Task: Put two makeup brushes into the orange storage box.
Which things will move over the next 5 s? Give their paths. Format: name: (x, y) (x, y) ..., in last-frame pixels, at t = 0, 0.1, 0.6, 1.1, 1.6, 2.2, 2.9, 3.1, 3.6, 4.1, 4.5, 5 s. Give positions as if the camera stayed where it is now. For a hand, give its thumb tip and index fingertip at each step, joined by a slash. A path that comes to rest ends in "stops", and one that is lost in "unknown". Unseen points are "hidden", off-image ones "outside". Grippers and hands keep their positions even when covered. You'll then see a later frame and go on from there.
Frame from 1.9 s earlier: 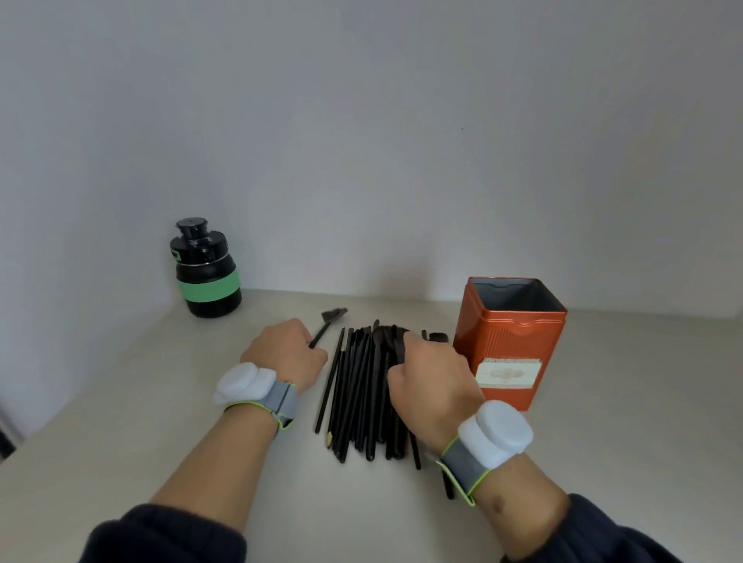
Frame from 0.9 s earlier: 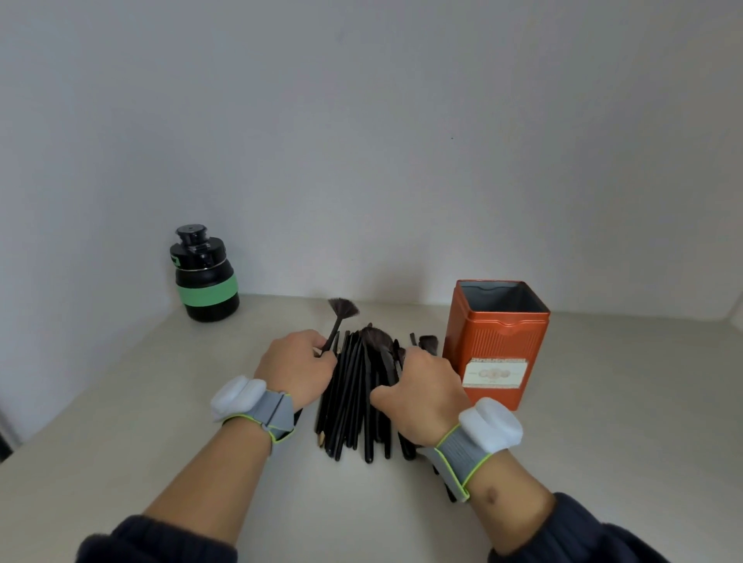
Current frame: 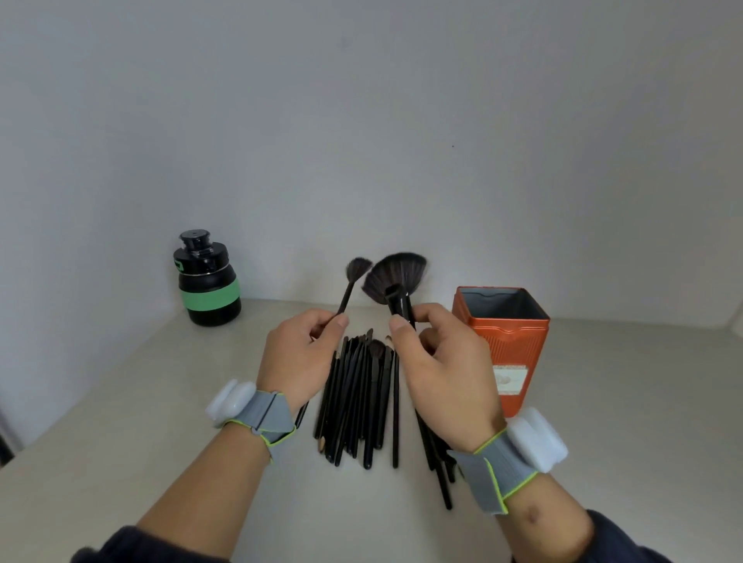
small black fan brush: (334, 329) (345, 319) (395, 289) (417, 268) (458, 290) (462, 296) (466, 282) stops
large black fan brush: (407, 331) (426, 328) (591, 299) (585, 279) (508, 300) (494, 304) (484, 301) stops
small round-tipped eyeshadow brush: hidden hidden hidden hidden hidden hidden hidden hidden (336, 394) (347, 373) (343, 361) (364, 318)
foundation brush with two-tone bristles: hidden hidden hidden hidden hidden hidden hidden hidden (396, 392) (397, 392) (412, 373) (453, 326)
left hand: (340, 313)/(346, 327) (346, 305)/(359, 318) (384, 277)/(384, 263) (421, 266)/(432, 263) (474, 292)/(474, 287) (469, 302)/(468, 299) (348, 345)/(341, 339) (361, 369)/(329, 358) (354, 375)/(340, 379) (350, 370)/(345, 379) (347, 351)/(345, 354) (364, 321)/(372, 305)
right hand: (396, 315)/(396, 329) (419, 309)/(416, 326) (610, 282)/(615, 252) (602, 273)/(605, 235) (513, 308)/(499, 281) (509, 320)/(515, 276) (411, 370)/(400, 360) (373, 384)/(374, 379) (383, 392)/(395, 408) (387, 408)/(405, 409) (400, 368)/(409, 372) (443, 337)/(433, 312)

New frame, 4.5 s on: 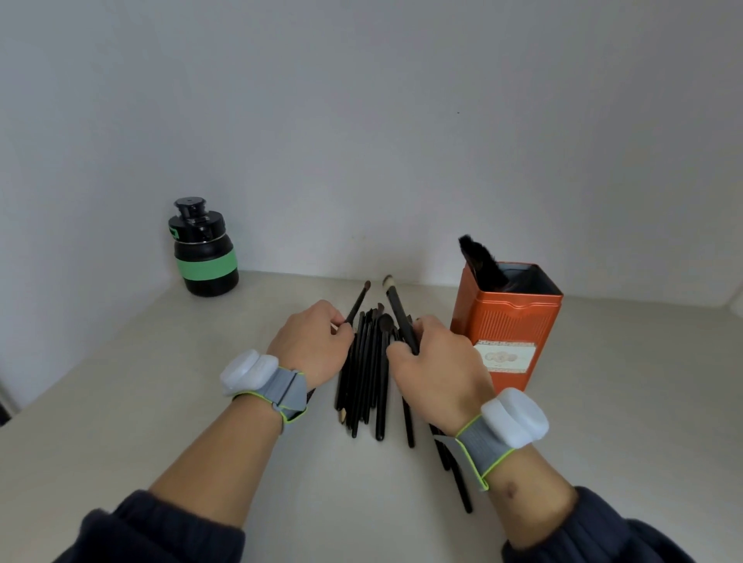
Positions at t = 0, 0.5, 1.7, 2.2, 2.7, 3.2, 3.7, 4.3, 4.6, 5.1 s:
small round-tipped eyeshadow brush: (341, 332) (364, 287) (463, 247) (476, 260) (487, 273) stops
foundation brush with two-tone bristles: (411, 342) (457, 291) (598, 262) (539, 266) (515, 283) (508, 280) stops
thin angled eyeliner brush: hidden hidden hidden hidden hidden hidden (345, 354) (325, 339) (352, 303) (418, 284)
round black powder brush: (383, 374) (383, 374) (383, 374) (383, 374) (383, 374) (383, 374) (387, 354) (416, 340) (455, 311) (612, 274)
left hand: (345, 321)/(344, 325) (364, 290)/(372, 273) (462, 245)/(479, 243) (478, 258)/(484, 256) (488, 281)/(478, 260) (362, 286)/(360, 288) (346, 346)/(337, 324) (333, 339)/(328, 342) (361, 291)/(361, 307) (415, 262)/(423, 263)
right hand: (400, 337)/(408, 341) (445, 301)/(435, 276) (615, 252)/(568, 262) (539, 272)/(515, 272) (524, 298)/(519, 262) (432, 325)/(423, 304) (377, 365)/(387, 367) (406, 338)/(407, 336) (442, 300)/(444, 335) (614, 258)/(625, 243)

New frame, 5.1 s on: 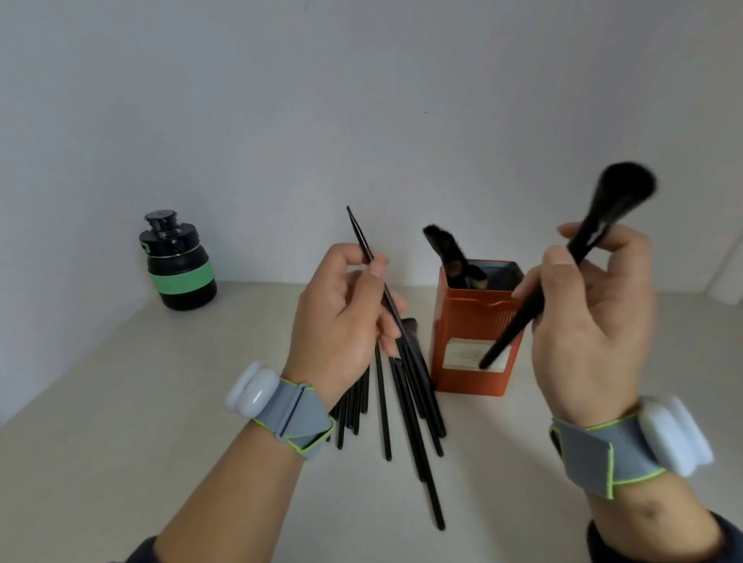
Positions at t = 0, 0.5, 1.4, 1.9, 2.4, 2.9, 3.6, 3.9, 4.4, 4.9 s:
thin angled eyeliner brush: (382, 286) (408, 239) (445, 259) (449, 280) hidden hidden hidden hidden hidden hidden
round black powder brush: (565, 265) (644, 244) (506, 257) (486, 269) (490, 263) stops
angled eyeshadow brush: hidden hidden hidden hidden hidden (363, 361) (368, 360) (370, 360) (374, 365) (378, 365)
left hand: (377, 264)/(385, 264) (385, 224)/(406, 230) (447, 255)/(453, 245) (439, 276)/(456, 255) (379, 285)/(391, 268) (338, 338)/(329, 320) (341, 360)/(334, 361) stops
right hand: (568, 249)/(577, 233) (632, 237)/(642, 221) (503, 265)/(506, 239) (486, 290)/(488, 282) (489, 297)/(490, 273) (373, 362)/(367, 353) (359, 380)/(370, 378) (360, 389)/(377, 394) stops

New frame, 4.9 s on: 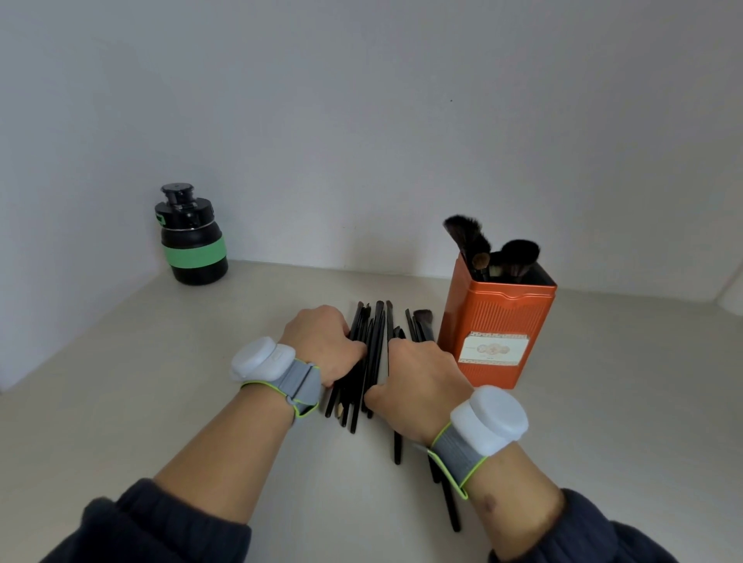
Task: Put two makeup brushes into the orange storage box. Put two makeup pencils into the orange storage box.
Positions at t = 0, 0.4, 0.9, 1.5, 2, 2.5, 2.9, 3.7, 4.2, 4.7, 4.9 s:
small flat-tipped makeup brush: (346, 356) (349, 344) (354, 284) (389, 244) (412, 202) (455, 232) (452, 246) (471, 258) hidden hidden hidden
angled eyeshadow brush: (390, 351) (405, 336) (390, 304) (479, 236) (675, 204) (560, 236) (531, 251) (516, 263) stops
left hand: (354, 345)/(345, 346) (357, 330)/(349, 325) (359, 262)/(382, 263) (391, 242)/(417, 251) (413, 203)/(436, 192) (462, 235)/(473, 219) (459, 247)/(449, 224) (468, 270)/(463, 238) (362, 306)/(349, 290) (350, 344)/(346, 332) (357, 353)/(347, 344)
right hand: (372, 378)/(391, 378) (402, 338)/(409, 357) (396, 330)/(383, 310) (495, 250)/(458, 274) (614, 232)/(613, 217) (553, 241)/(530, 246) (527, 258)/(522, 268) (511, 270)/(520, 236) (399, 334)/(396, 326) (373, 369)/(386, 378) (377, 373)/(391, 384)

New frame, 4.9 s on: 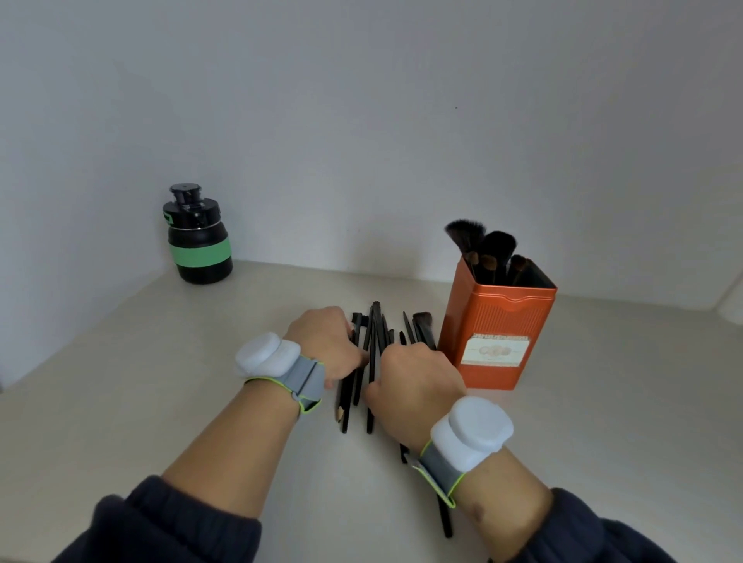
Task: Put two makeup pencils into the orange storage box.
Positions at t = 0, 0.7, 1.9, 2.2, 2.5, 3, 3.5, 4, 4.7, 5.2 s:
sharpened black makeup pencil: hidden (346, 363) (348, 362) (396, 270) (447, 223) (473, 245) (477, 260) (473, 273) hidden hidden
slim black pencil-like makeup brush: (382, 352) (403, 347) (517, 252) (580, 251) (663, 233) (581, 242) (519, 263) (510, 260) hidden hidden
black eyebrow comb brush: (358, 358) (358, 358) (358, 358) (358, 358) (358, 358) (358, 358) (358, 358) (358, 358) (358, 358) (347, 391)
left hand: (359, 354)/(350, 344) (358, 360)/(341, 359) (363, 359)/(341, 369) (402, 261)/(391, 282) (444, 212)/(458, 226) (480, 246)/(477, 260) (485, 269)/(479, 237) (475, 273)/(476, 273) (375, 333)/(363, 327) (367, 363)/(355, 365)
right hand: (379, 374)/(393, 384) (403, 347)/(412, 356) (520, 266)/(500, 279) (565, 265)/(559, 239) (653, 237)/(630, 232) (577, 247)/(545, 252) (513, 273)/(506, 263) (504, 281)/(490, 286) (411, 338)/(401, 337) (387, 360)/(383, 360)

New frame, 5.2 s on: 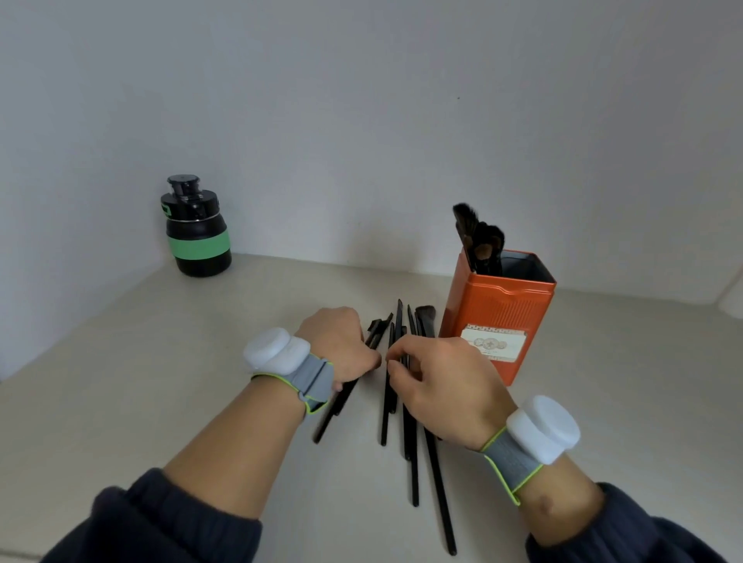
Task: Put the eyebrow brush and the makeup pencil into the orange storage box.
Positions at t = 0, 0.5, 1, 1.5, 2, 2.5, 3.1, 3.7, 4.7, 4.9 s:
black eyebrow comb brush: (349, 380) (370, 365) (404, 326) (385, 306) (440, 248) (430, 202) (463, 227) (476, 252) (469, 254) (469, 254)
slim black flat-tipped makeup pencil: (365, 362) (380, 345) (414, 305) (465, 283) (584, 262) (679, 239) (564, 246) (518, 262) stops
small bunch of thin black brushes: hidden hidden hidden (397, 373) (397, 373) (397, 373) hidden hidden (394, 370) (371, 358)
left hand: (368, 356)/(356, 357) (377, 342)/(376, 351) (412, 307)/(414, 315) (404, 264)/(419, 284) (424, 215)/(432, 216) (414, 196)/(407, 181) (453, 226)/(457, 219) (488, 267)/(479, 271) (398, 352)/(384, 334) (376, 350)/(363, 342)
right hand: (388, 352)/(384, 352) (388, 345)/(383, 321) (413, 328)/(424, 265) (460, 276)/(454, 306) (583, 240)/(577, 242) (662, 235)/(696, 220) (567, 243)/(551, 237) (518, 274)/(510, 274) (467, 312)/(444, 314) (448, 322)/(425, 325)

